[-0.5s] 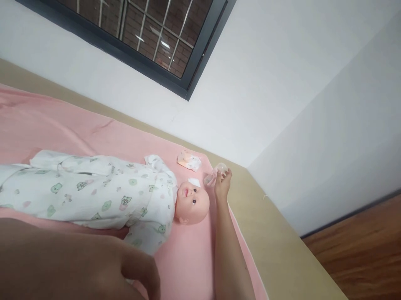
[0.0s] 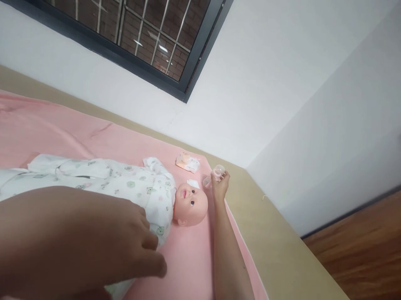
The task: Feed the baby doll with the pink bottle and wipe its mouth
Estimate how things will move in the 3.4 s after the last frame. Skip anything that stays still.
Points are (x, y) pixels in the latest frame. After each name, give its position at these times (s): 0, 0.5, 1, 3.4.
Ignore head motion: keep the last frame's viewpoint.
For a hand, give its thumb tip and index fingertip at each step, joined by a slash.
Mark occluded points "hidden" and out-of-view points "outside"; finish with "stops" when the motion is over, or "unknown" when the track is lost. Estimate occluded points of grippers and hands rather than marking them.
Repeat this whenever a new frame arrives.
pink baby bottle: (212, 178) (212, 177) (193, 158) hidden
clear bottle cap: (220, 171) (222, 170) (209, 147) (205, 183)
right hand: (213, 174)/(223, 170) (215, 174)/(226, 170) (195, 158)/(211, 145) (206, 179)/(213, 179)

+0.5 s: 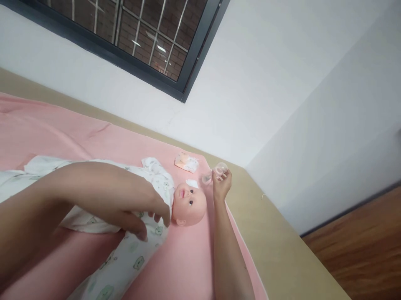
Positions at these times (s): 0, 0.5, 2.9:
pink baby bottle: (211, 177) (191, 157) hidden
clear bottle cap: (221, 169) (208, 147) (205, 182)
left hand: (143, 233)/(168, 225) (175, 165)/(184, 144) unknown
right hand: (215, 173)/(225, 170) (194, 157)/(210, 144) (205, 179)/(212, 179)

